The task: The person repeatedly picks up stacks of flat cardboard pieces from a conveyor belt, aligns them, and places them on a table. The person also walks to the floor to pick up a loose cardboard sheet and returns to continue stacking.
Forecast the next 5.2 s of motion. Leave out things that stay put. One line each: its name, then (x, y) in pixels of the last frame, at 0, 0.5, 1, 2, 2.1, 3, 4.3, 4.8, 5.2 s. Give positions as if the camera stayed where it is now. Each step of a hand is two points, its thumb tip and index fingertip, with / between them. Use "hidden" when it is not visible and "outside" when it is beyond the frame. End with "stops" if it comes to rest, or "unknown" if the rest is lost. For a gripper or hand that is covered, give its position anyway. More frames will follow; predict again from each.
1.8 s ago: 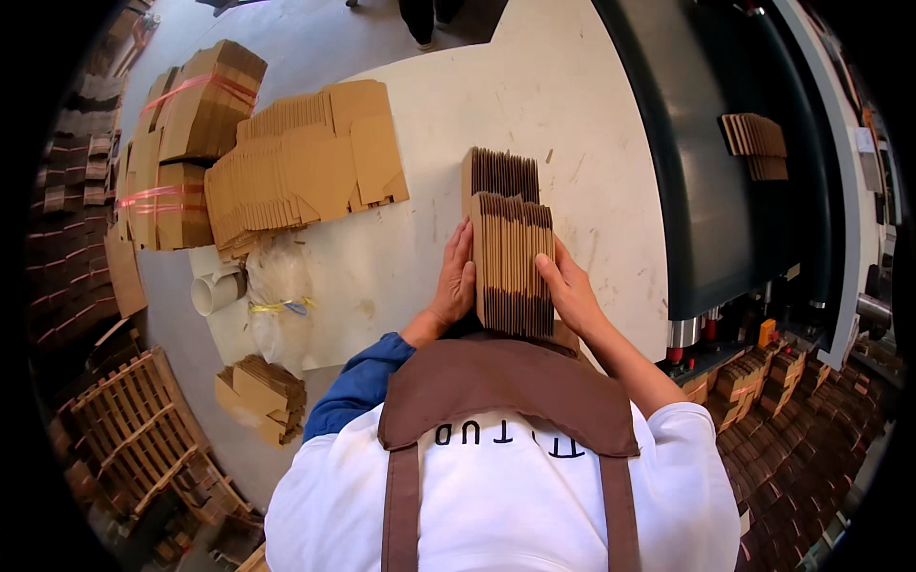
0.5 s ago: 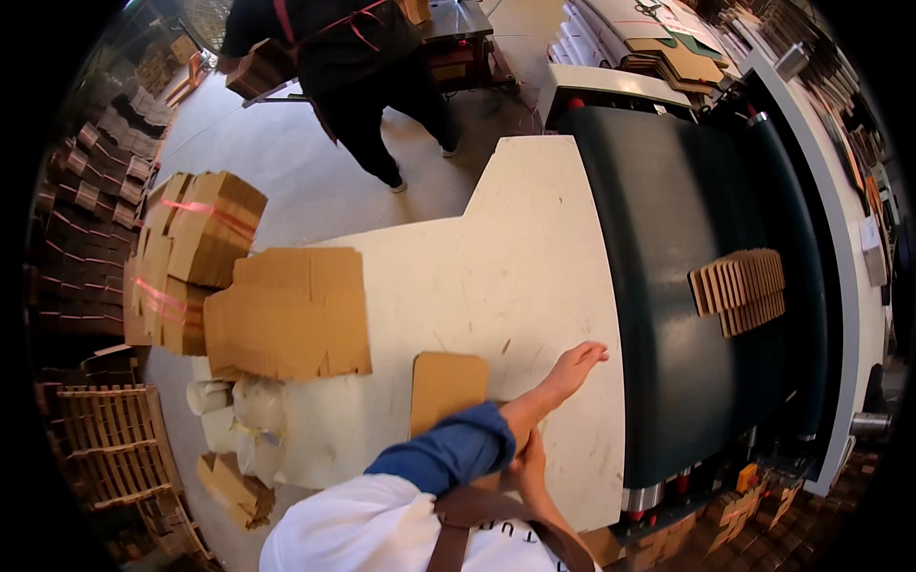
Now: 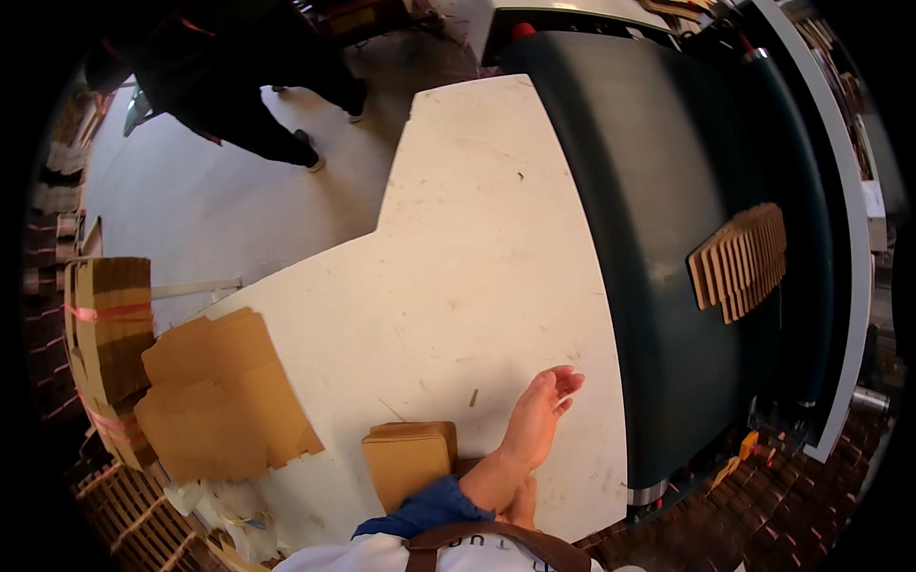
small stack of flat cardboard pieces: (415, 460) (430, 472) (420, 514) (225, 423) (235, 412) (247, 420) stops
left hand: (552, 374)/(572, 370) (567, 462)/(570, 440) (405, 526)/(374, 495) (191, 447)/(180, 426) (197, 469)/(186, 449) (624, 271)/(608, 265) (381, 543)/(366, 525) outside outside
right hand: (479, 503)/(504, 465) (504, 470)/(519, 440) (489, 488)/(489, 476) (286, 382)/(305, 355) (302, 383)/(317, 359) (527, 469)/(540, 450) (540, 468)/(552, 449) outside/(350, 565) outside

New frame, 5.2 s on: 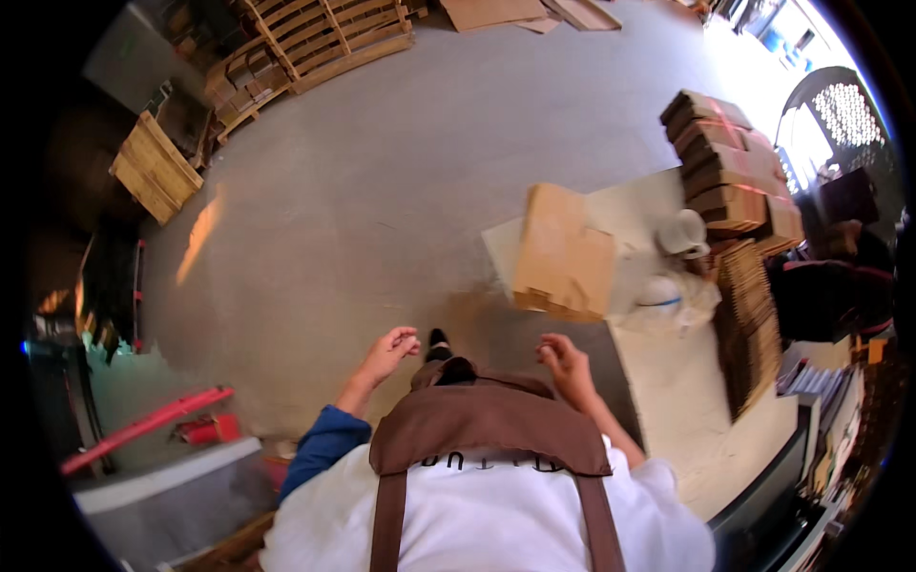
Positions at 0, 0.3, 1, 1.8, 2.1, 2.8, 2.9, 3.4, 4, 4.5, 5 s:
cardboard bundle tied with pink straps: (730, 169) (730, 169) (730, 169) (730, 169) (714, 198) (708, 186) (708, 176) (547, 165) (312, 276) (303, 473) outside
left hand: (412, 338)/(415, 331) (389, 241)/(394, 234) (336, 181)/(334, 191) (681, 96)/(673, 110) (654, 114)/(645, 127) (668, 137)/(658, 148) (674, 136)/(664, 148) (646, 170)/(634, 195) (420, 335)/(405, 348) (402, 514)/(393, 509) outside
right hand: (544, 350)/(543, 339) (458, 277)/(461, 266) (504, 108)/(507, 111) (773, 282)/(776, 288) (755, 280)/(763, 282) (759, 205)/(752, 229) (752, 183)/(747, 206) (385, 133)/(407, 170) (223, 228)/(233, 248) (214, 412)/(228, 421) outside

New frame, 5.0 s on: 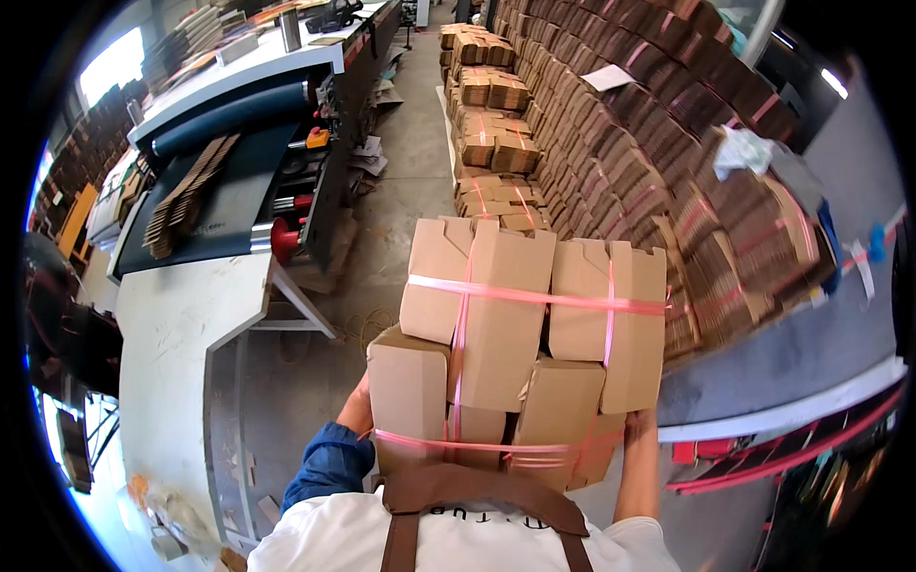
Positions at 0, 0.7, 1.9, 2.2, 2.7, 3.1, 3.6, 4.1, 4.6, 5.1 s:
cardboard bundle tied with pink straps: (518, 350) (523, 182) (504, 178) (499, 183) (499, 183) (499, 183) (499, 183) hidden hidden hidden
large stack of flat cardboard pieces: (189, 194) (189, 194) (189, 194) (189, 194) (189, 194) (189, 194) (189, 194) (181, 236) (175, 242) (172, 240)
left hand: (406, 324)/(425, 322) (430, 197)/(440, 209) (464, 191)/(461, 204) (434, 282)/(440, 294) (338, 334)/(348, 343) (254, 310)/(266, 317) (178, 297)/(193, 309) (172, 290)/(189, 298) (169, 298)/(181, 300) (173, 304)/(176, 303)
right hand: (651, 365)/(635, 356) (597, 182)/(588, 188) (535, 191)/(544, 195) (510, 237)/(511, 242) (495, 212)/(498, 217) (386, 199)/(388, 205) (273, 283)/(273, 287) (269, 282)/(273, 282) (225, 267)/(227, 271) (210, 274)/(216, 274)

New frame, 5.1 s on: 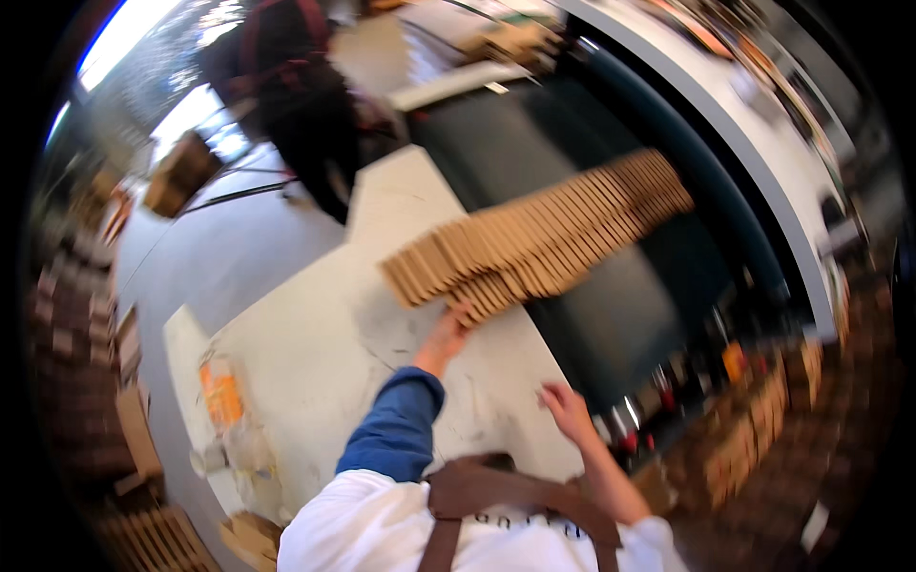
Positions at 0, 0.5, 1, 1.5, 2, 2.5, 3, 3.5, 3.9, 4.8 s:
large stack of flat cardboard pieces: (537, 237) (552, 235) (545, 234) (569, 227) (582, 220) (576, 230) (573, 214) (538, 229) (431, 402) (410, 417)
left hand: (464, 306)/(467, 300) (463, 299)/(461, 287) (502, 292)/(500, 280) (508, 291)/(503, 274) (565, 257)/(558, 242) (546, 271)/(540, 257) (565, 257)/(539, 200) (494, 297)/(473, 217) (341, 420)/(345, 392) (398, 344)/(442, 332)
right hand: (544, 395)/(546, 388) (560, 279)/(572, 257) (573, 256)/(578, 239) (587, 246)/(592, 230) (651, 197)/(663, 194) (638, 209)/(652, 207) (636, 209)/(630, 199) (579, 266)/(585, 242) (483, 391)/(482, 388) (447, 434)/(467, 401)

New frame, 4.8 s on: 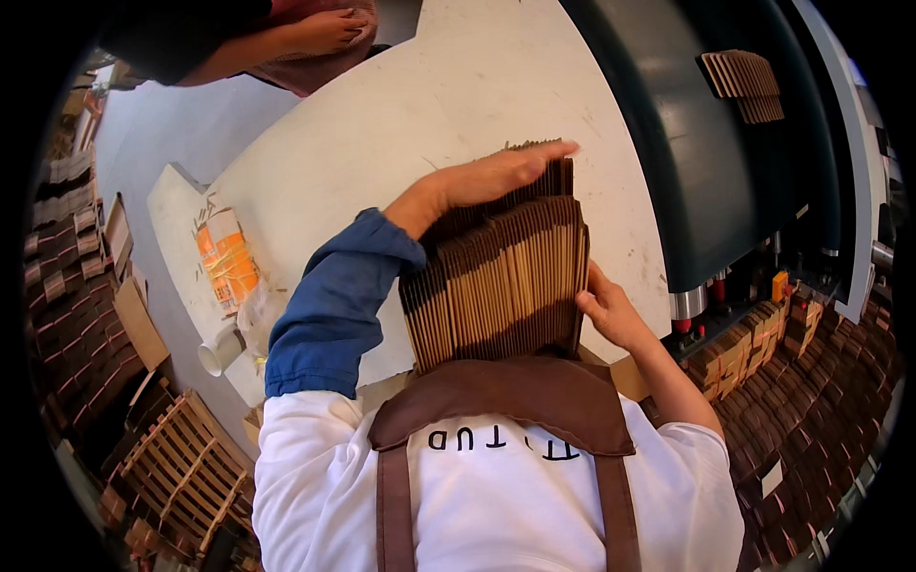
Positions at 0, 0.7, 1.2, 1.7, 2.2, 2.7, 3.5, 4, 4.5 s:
large stack of flat cardboard pieces: (498, 265) (478, 261) (493, 267) (517, 259) (599, 287) (582, 276) (521, 231) (562, 264) (534, 255)
left hand: (549, 173)/(578, 162) (407, 314)/(401, 275) (419, 289)/(417, 247) (498, 269)/(480, 226) (595, 272)/(580, 235) (747, 230)/(747, 200) (717, 156)/(722, 169) (667, 233)/(667, 209) (561, 277)/(550, 248)
right hand: (575, 297)/(578, 250) (582, 259)/(567, 251) (599, 239)/(567, 243) (547, 240)/(522, 236) (625, 243)/(615, 191) (621, 250)/(613, 200) (586, 283)/(590, 255) (608, 237)/(606, 203) (587, 218)/(564, 239)

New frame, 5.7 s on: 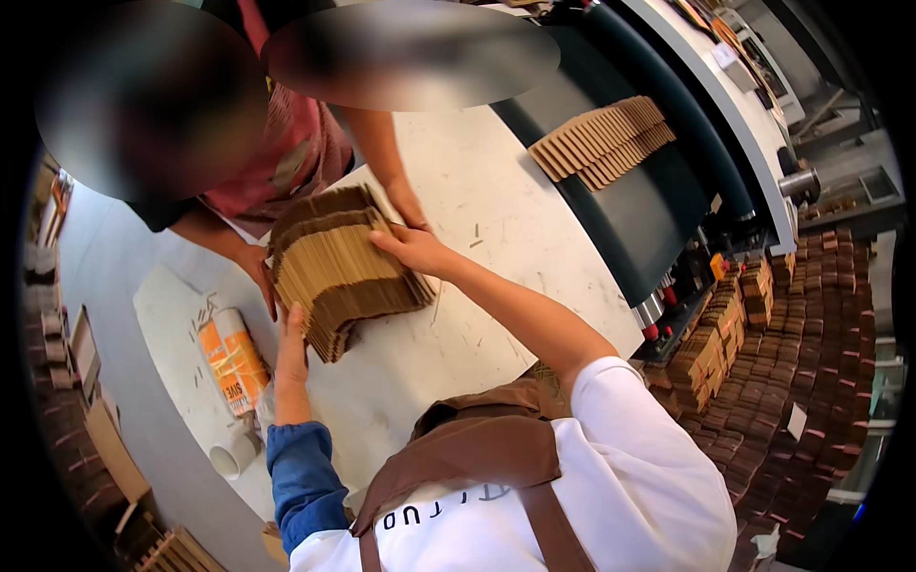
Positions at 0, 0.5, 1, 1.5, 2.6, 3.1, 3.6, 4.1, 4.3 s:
large stack of flat cardboard pieces: (343, 269) (371, 232) (371, 232) hidden hidden hidden hidden hidden hidden
smartphone: hidden (796, 226) (796, 226) (796, 226) (786, 214) (811, 232) (815, 247) stops
left hand: (300, 306)/(300, 292) (300, 339)/(288, 329) (530, 296)/(525, 289) (576, 305)/(568, 295) (582, 321)/(567, 315) (596, 304)/(584, 299) (598, 306)/(587, 300) stops
right hand: (381, 241)/(398, 235) (448, 284)/(445, 270) (657, 281)/(653, 277) (721, 274)/(720, 272) (780, 218)/(783, 215) (814, 237)/(806, 223) (819, 257)/(811, 233) stops

